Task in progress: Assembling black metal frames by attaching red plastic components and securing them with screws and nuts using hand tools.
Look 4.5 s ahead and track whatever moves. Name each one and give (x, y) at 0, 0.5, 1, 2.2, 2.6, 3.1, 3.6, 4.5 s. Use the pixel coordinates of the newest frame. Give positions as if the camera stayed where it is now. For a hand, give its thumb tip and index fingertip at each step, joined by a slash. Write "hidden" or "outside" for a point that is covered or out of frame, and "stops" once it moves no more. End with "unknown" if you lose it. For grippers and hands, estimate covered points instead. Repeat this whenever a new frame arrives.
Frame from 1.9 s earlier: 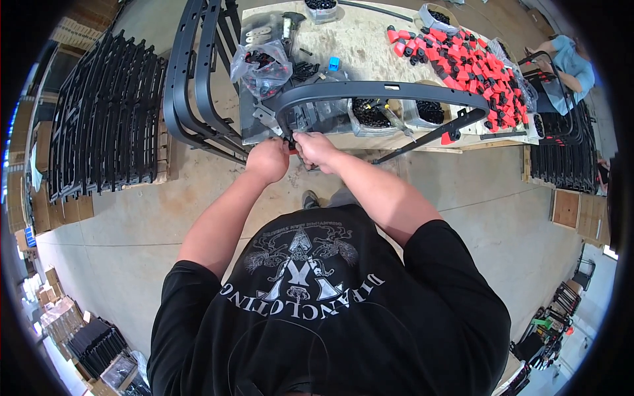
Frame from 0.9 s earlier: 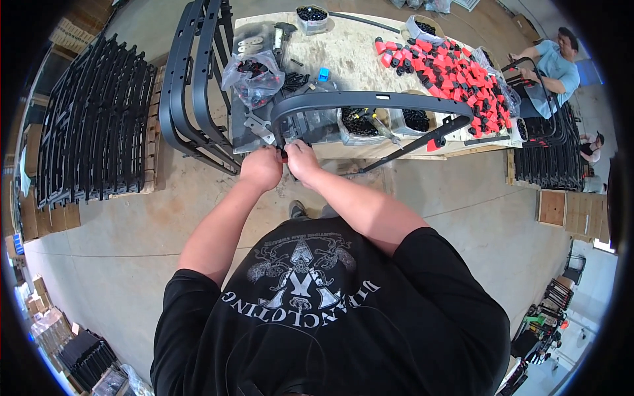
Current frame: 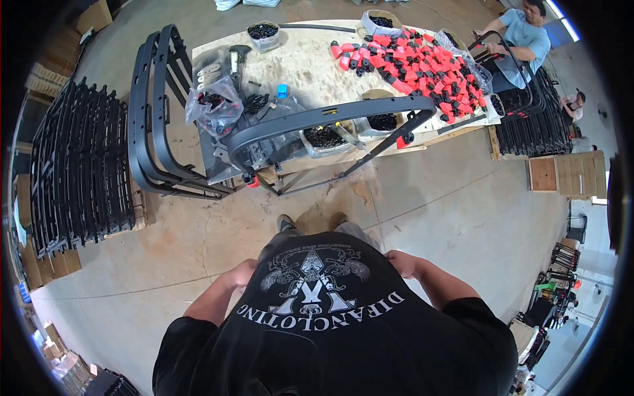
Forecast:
black U-shaped metal frame with red clips: (329, 113) (329, 113) (258, 181) (369, 75) (374, 75) stops
left hand: (269, 270)/(271, 274) (297, 242)/(296, 239) (285, 113)/(255, 114) (292, 114)/(258, 113) stops
right hand: (375, 265)/(375, 269) (385, 249)/(387, 251) unknown

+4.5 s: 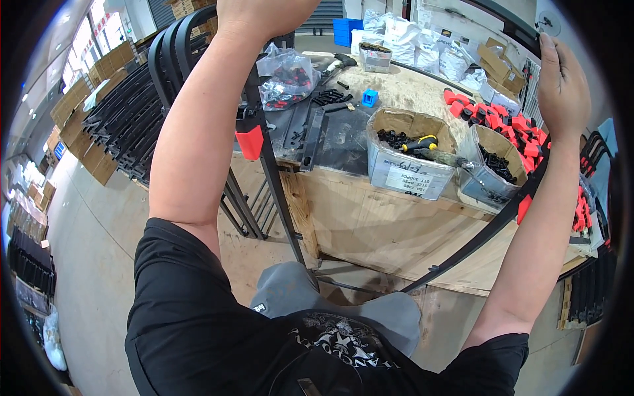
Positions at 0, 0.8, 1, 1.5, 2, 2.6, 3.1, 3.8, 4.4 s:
black U-shaped metal frame with red clips: (490, 8) (488, 7) (488, 8) (494, 11) (501, 15) (496, 12) (492, 8) outside outside

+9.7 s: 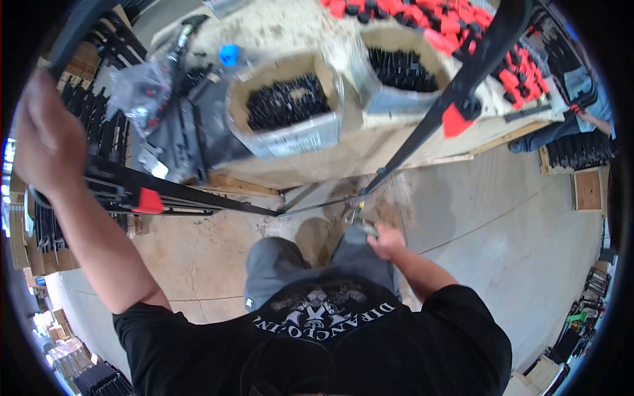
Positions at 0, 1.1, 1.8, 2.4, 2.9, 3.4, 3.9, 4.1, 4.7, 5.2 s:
black U-shaped metal frame with red clips: (84, 20) (215, 27) stops
yellow and black T-handle hex key: (355, 211) (190, 380) (70, 241) (138, 199) (144, 200) (143, 195) (133, 200) stops
ratchet wrench with wrapped handle: (368, 228) (304, 387) (110, 288) (282, 278) (286, 264) (225, 243) (189, 215) (186, 212) (160, 245) (178, 251)
left hand: (44, 81)/(45, 76) (160, 383)/(204, 364) (70, 255)/(68, 230) (132, 189)/(140, 193) (141, 190)/(146, 193) (141, 189)/(143, 180) (136, 191)/(139, 190) (136, 192)/(136, 192) (140, 193)/(142, 198) (136, 187)/(140, 194)
right hand: (369, 238)/(377, 229) outside/(314, 370) (102, 311)/(120, 273) (261, 288)/(274, 292) (261, 281)/(285, 280) (216, 252)/(223, 245) (191, 218)/(203, 200) (182, 213)/(195, 194) (145, 222)/(149, 230) (158, 232)/(173, 235)

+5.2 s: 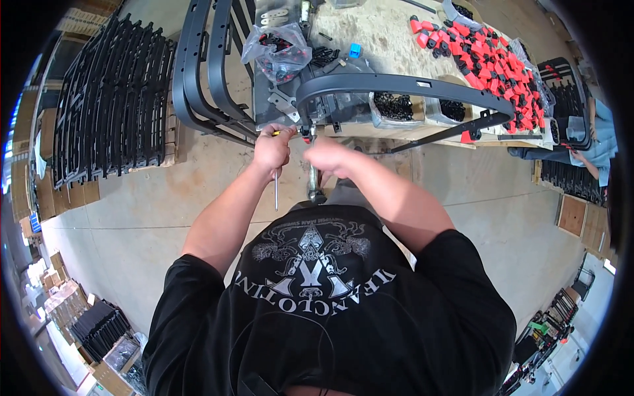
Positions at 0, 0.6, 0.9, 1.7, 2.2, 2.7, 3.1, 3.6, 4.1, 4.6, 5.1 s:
ratchet wrench with wrapped handle: (314, 170) (318, 143) (319, 141) (323, 166) (321, 143) (321, 166) (320, 163) (320, 158) (320, 150) (329, 148) (419, 193)
left hand: (292, 125)/(287, 129) (295, 128)/(289, 129) (297, 129)/(289, 129) (296, 127)/(292, 129) (297, 129)/(293, 133) (295, 127)/(290, 131) (295, 128)/(290, 132) (295, 125)/(290, 128) (297, 155)/(290, 155) (294, 138)/(289, 140) (297, 129)/(287, 139)
right hand: (303, 156)/(306, 160) (311, 157)/(318, 155) (317, 153)/(324, 151) (310, 151)/(311, 159) (316, 148)/(324, 145) (310, 163)/(319, 160) (310, 161)/(319, 152) (310, 173)/(315, 161) (314, 173)/(330, 154) (324, 160)/(326, 152) (410, 196)/(410, 193)

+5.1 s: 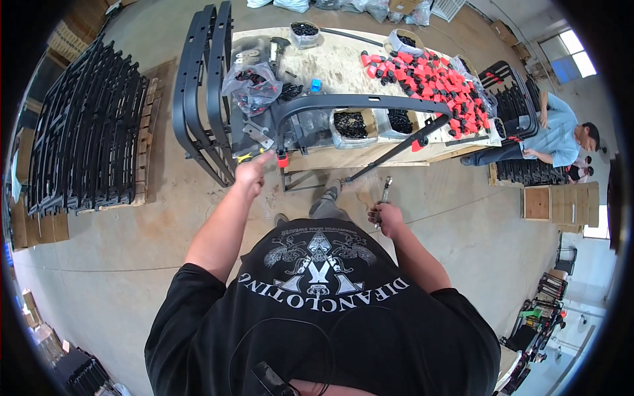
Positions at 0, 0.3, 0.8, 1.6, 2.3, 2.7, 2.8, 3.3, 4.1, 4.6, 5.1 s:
yellow and black T-handle hex key: (248, 158) (245, 179) (424, 155) (430, 160) (424, 143) (423, 143) (424, 146) (423, 142) (428, 142) stops
ratchet wrench with wrapped handle: (382, 201) (396, 186) (415, 156) (396, 169) (409, 163) (416, 164) (407, 167) (411, 169) (413, 155) (412, 164) (409, 169)
left hand: (271, 154)/(263, 163) (254, 184)/(253, 188) (423, 166)/(418, 163) (407, 155)/(399, 155) (418, 152)/(412, 149) (422, 156)/(418, 155) (412, 162)/(406, 161) (417, 165)/(409, 166) (419, 157)/(415, 163) (419, 154)/(419, 159) (415, 163)/(409, 165)
right hand: (374, 205)/(374, 203) (394, 181)/(395, 180) (415, 152)/(404, 157) (428, 160)/(426, 160) (429, 138)/(423, 140) (429, 139)/(423, 146) (427, 138)/(424, 149) (426, 139)/(420, 148) (423, 138)/(427, 147) stops

